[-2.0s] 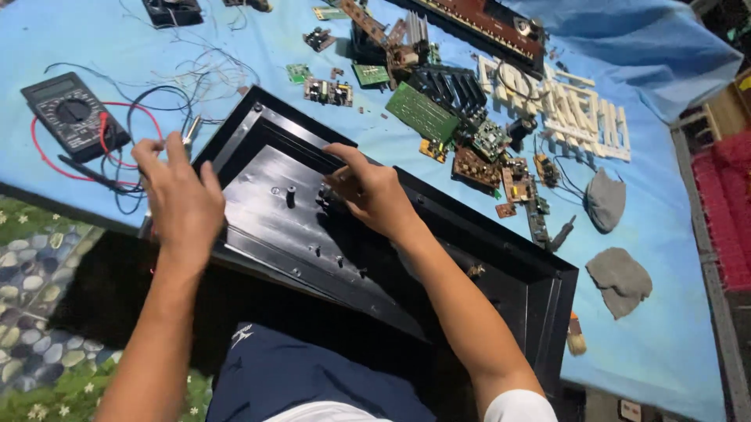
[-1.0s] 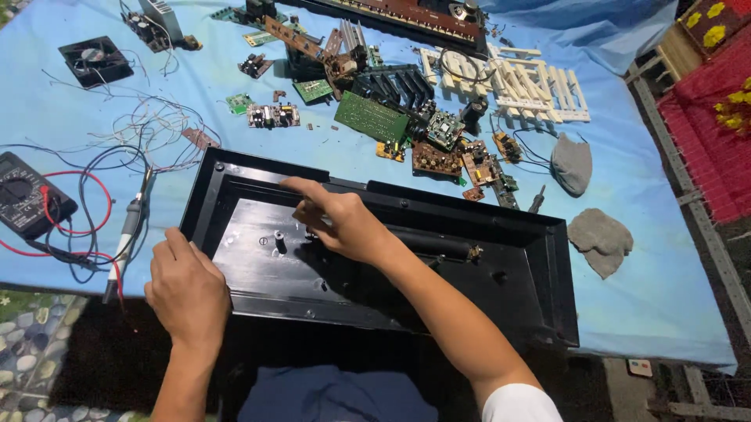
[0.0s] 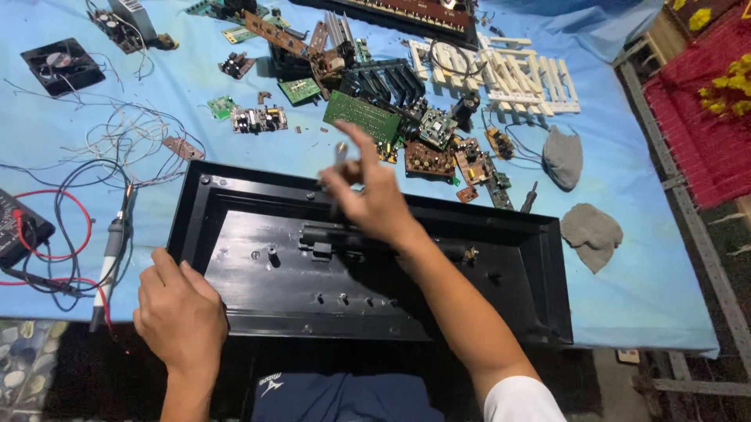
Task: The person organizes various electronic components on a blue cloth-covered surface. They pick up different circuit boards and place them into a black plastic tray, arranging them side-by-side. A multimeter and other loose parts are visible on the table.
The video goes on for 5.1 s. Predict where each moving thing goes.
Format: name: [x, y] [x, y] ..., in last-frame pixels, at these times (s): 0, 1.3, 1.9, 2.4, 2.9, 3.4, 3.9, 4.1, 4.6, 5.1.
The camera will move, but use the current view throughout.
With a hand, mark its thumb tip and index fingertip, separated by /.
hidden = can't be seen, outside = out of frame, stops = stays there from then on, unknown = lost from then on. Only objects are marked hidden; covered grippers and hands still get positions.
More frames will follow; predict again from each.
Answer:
clear-handled tester screwdriver: [340, 164] [325, 159] stops
small square green circuit board: [437, 127] [427, 97] [305, 143] stops
large brown circuit board: [429, 161] [429, 161] [426, 137] [424, 119] [426, 121] [426, 108] [375, 136] [358, 151] [316, 188] [318, 239]
left hand: [185, 269]/[159, 253] [182, 263]/[154, 242] [182, 261]/[154, 238] [182, 262]/[154, 240] [181, 262]/[153, 241] [180, 264]/[153, 242] [186, 266]/[153, 243] [202, 266]/[162, 235] [305, 225]/[305, 216] [308, 226]/[312, 230]
right hand: [321, 173]/[338, 120] [441, 106]/[451, 86] [374, 135]/[393, 115] [411, 165]/[455, 120] [411, 166]/[456, 125] [424, 161]/[460, 99] [391, 209]/[409, 119] [372, 225]/[393, 136] [324, 277]/[363, 180] [372, 258]/[367, 168]

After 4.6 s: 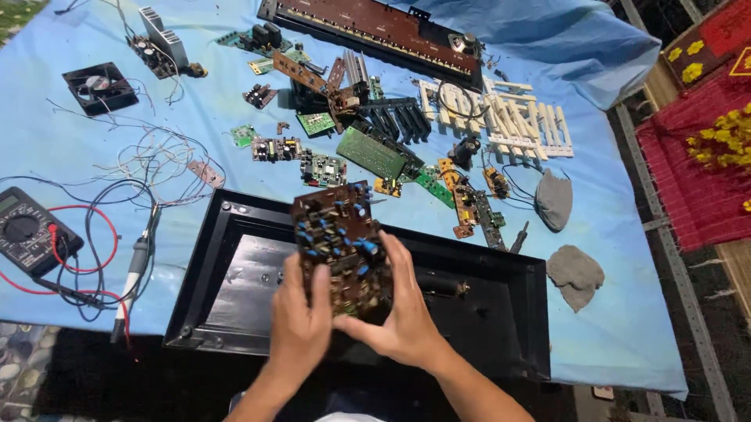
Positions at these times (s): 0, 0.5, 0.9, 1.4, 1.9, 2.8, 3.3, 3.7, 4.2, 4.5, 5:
large brown circuit board: [343, 250] [340, 293] [340, 250] [340, 248] [333, 255] stops
left hand: [324, 271]/[324, 262] [325, 269]/[327, 270] [317, 229]/[326, 236] [334, 271]/[339, 273] [275, 295]/[248, 267] [291, 292]/[276, 258] [292, 292]/[277, 257] [296, 288]/[277, 257] [288, 285]/[278, 261] stops
right hand: [338, 322]/[381, 234] [381, 301]/[386, 225] [393, 269]/[412, 217] [345, 310]/[370, 233] [366, 298]/[360, 221] [358, 290]/[349, 234] [361, 288]/[356, 239] [361, 287]/[359, 238] [362, 288]/[360, 243] stops

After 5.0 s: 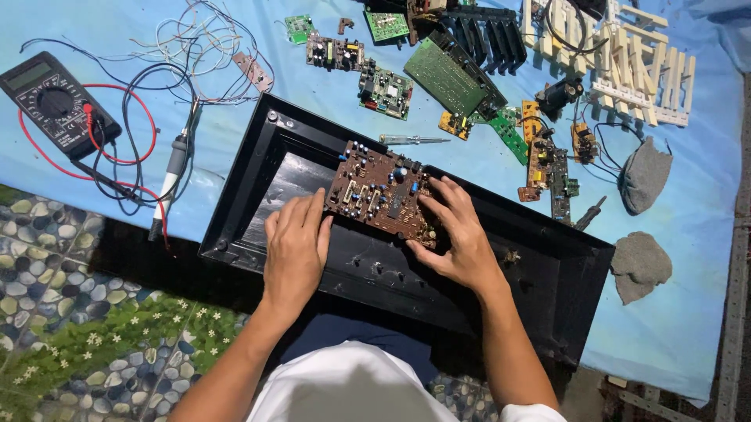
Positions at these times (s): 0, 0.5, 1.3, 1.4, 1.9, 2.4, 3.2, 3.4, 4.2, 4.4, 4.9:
rectangular circuit board with green and brown sides: [446, 77] [446, 77] [446, 77] [446, 77] [448, 87] [424, 106] stops
narrow dark green circuit board: [475, 74] [475, 74] [475, 74] [475, 74] [475, 74] [475, 74] [490, 79] [447, 185] [366, 241] [360, 241] [368, 243]
left hand: [333, 217]/[326, 189] [329, 220]/[328, 187] [267, 216]/[275, 198] [272, 214]/[278, 199] [272, 211]/[277, 198] [267, 212]/[274, 199] [271, 205]/[277, 199] [274, 205]/[280, 197] [271, 204]/[277, 201] [278, 207]/[283, 202] [276, 209]/[281, 204]
right hand: [407, 240]/[418, 197] [407, 241]/[418, 200] [508, 192]/[527, 162] [493, 168]/[510, 135] [462, 127]/[476, 98] [443, 135]/[457, 105] [502, 117]/[504, 106] [475, 204]/[474, 183] [387, 256]/[384, 239] [388, 253]/[384, 239] [401, 271]/[401, 260]

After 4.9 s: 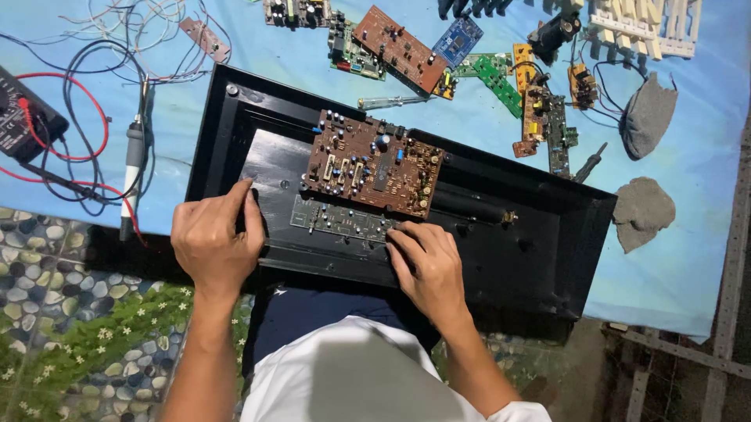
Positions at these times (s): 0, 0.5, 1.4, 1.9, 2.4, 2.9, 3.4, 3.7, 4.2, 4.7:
left hand: [244, 191]/[248, 185] [247, 191]/[254, 185] [249, 192]/[255, 185] [290, 216]/[298, 208] [282, 229]/[297, 210] [288, 228]/[300, 210] [285, 232]/[301, 213] [284, 233]/[300, 214] [283, 229]/[299, 213] [281, 217]/[294, 203]
right hand: [389, 243]/[387, 232] [394, 248]/[392, 234] [408, 251]/[409, 232] [410, 243]/[407, 231] [412, 240]/[407, 234] [411, 239]/[405, 234] [415, 239]/[408, 233] [416, 239]/[409, 232] [429, 244]/[415, 234] [458, 234]/[451, 223]

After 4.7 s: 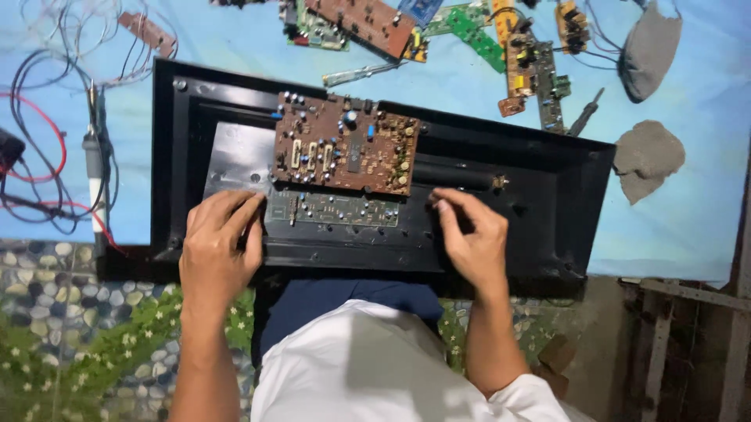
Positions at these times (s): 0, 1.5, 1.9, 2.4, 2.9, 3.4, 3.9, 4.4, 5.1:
narrow dark green circuit board: [548, 88] [548, 88] [548, 88] [548, 88] [552, 88] [561, 65] [604, 98] [478, 216] [457, 219]
right hand: [443, 204]/[433, 194] [465, 69]/[474, 20] [513, 61]/[529, 26] [548, 80]/[562, 56] [551, 117]/[583, 97] [566, 99]/[575, 92] [621, 135]/[625, 120] [514, 218]/[508, 209] [459, 227]/[467, 212]

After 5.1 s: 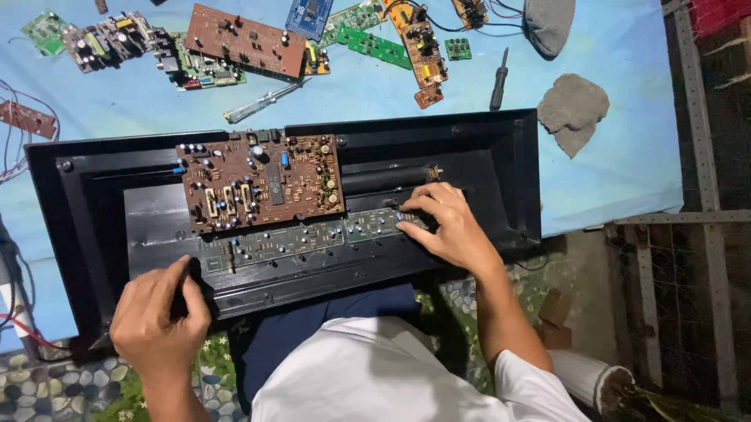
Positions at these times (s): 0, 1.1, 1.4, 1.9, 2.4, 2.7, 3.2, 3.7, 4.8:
narrow dark green circuit board: [393, 222] [393, 222] [393, 221] [395, 219] [387, 222] [387, 223] [391, 230] [453, 209] [399, 222]
left hand: [177, 279]/[183, 260] [193, 276]/[196, 258] [197, 278]/[198, 260] [192, 277]/[195, 260] stops
right hand: [402, 227]/[404, 210] [442, 237]/[440, 198] [444, 233]/[443, 201] [445, 224]/[443, 195] [404, 237]/[403, 206] [393, 240]/[397, 205] [402, 236]/[403, 224] [464, 221]/[468, 215] [438, 227]/[453, 209]

